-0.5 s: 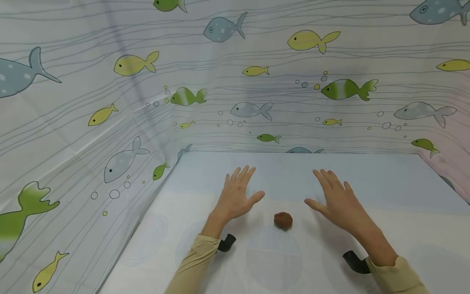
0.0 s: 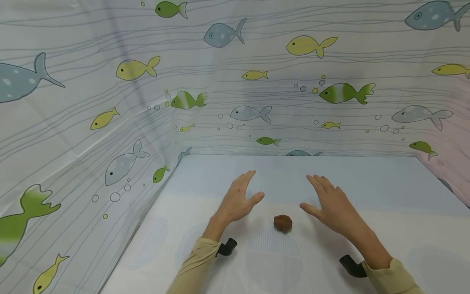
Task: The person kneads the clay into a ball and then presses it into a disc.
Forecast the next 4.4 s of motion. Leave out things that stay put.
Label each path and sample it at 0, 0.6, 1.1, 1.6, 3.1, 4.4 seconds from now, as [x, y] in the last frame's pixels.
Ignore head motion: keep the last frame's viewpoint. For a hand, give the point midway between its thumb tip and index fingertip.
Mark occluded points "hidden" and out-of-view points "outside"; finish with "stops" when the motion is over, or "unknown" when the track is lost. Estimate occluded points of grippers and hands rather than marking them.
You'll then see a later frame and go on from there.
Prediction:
brown clay lump: [283, 223] [283, 223] [282, 223] [285, 215] [282, 191] [298, 199]
right hand: [302, 192] [283, 205] [276, 221] [279, 217] [274, 186] [303, 168]

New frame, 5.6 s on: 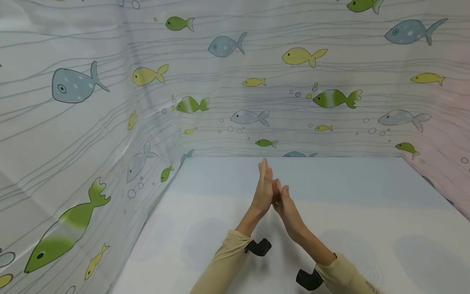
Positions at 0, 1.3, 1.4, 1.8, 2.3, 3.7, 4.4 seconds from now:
brown clay lump: [275, 194] [288, 198] [286, 200] [275, 199] [276, 201] [284, 202] [273, 202]
left hand: [264, 163] [280, 181] [277, 179] [264, 166] [265, 166] [277, 176] [263, 167]
right hand: [278, 182] [292, 172] [291, 174] [278, 182] [283, 183] [288, 177] [279, 183]

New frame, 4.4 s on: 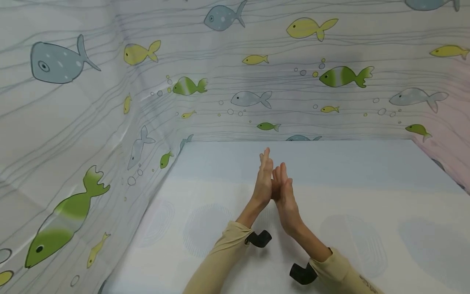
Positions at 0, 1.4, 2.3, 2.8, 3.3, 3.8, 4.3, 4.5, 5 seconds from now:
brown clay lump: [276, 190] [287, 185] [275, 179] [294, 182] [294, 181] [283, 181] [268, 183] [270, 184] [298, 184]
left hand: [265, 154] [275, 164] [262, 151] [284, 162] [283, 159] [270, 154] [249, 148] [252, 151] [288, 166]
right hand: [283, 170] [294, 158] [286, 158] [304, 151] [304, 152] [289, 159] [278, 169] [278, 167] [310, 154]

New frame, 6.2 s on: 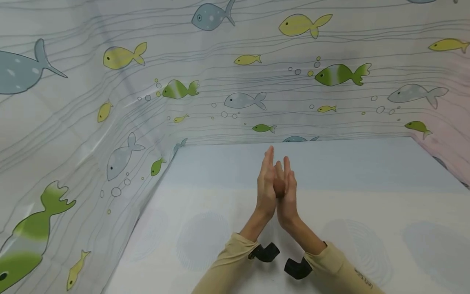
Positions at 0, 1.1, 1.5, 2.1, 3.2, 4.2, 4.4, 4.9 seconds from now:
brown clay lump: [279, 187] [286, 187] [296, 186] [299, 184] [267, 187] [295, 183] [298, 183] [292, 182]
left hand: [267, 157] [275, 163] [287, 167] [291, 168] [249, 153] [285, 168] [289, 170] [280, 162]
right hand: [285, 164] [296, 158] [308, 152] [313, 150] [274, 170] [306, 150] [313, 148] [303, 153]

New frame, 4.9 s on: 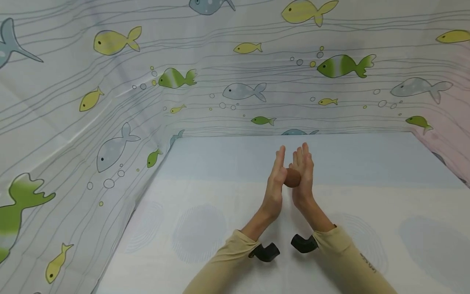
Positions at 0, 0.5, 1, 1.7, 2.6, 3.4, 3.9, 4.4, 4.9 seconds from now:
brown clay lump: [292, 177] [269, 181] [266, 179] [295, 180] [266, 183] [280, 183] [297, 181] [294, 179] [271, 181]
left hand: [280, 158] [254, 149] [252, 147] [288, 164] [249, 151] [268, 157] [287, 163] [282, 157] [260, 149]
right hand: [303, 148] [277, 159] [277, 158] [310, 145] [271, 163] [286, 156] [308, 146] [303, 147] [274, 159]

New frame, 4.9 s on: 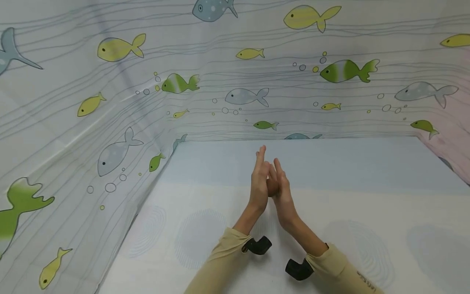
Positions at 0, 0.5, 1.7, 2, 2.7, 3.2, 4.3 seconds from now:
brown clay lump: [272, 187] [265, 185] [302, 184] [288, 185] [265, 186] [283, 186] [294, 185]
left hand: [262, 155] [252, 152] [296, 168] [282, 160] [252, 151] [273, 160] [286, 163]
right hand: [276, 165] [273, 166] [314, 146] [292, 155] [269, 167] [288, 157] [300, 153]

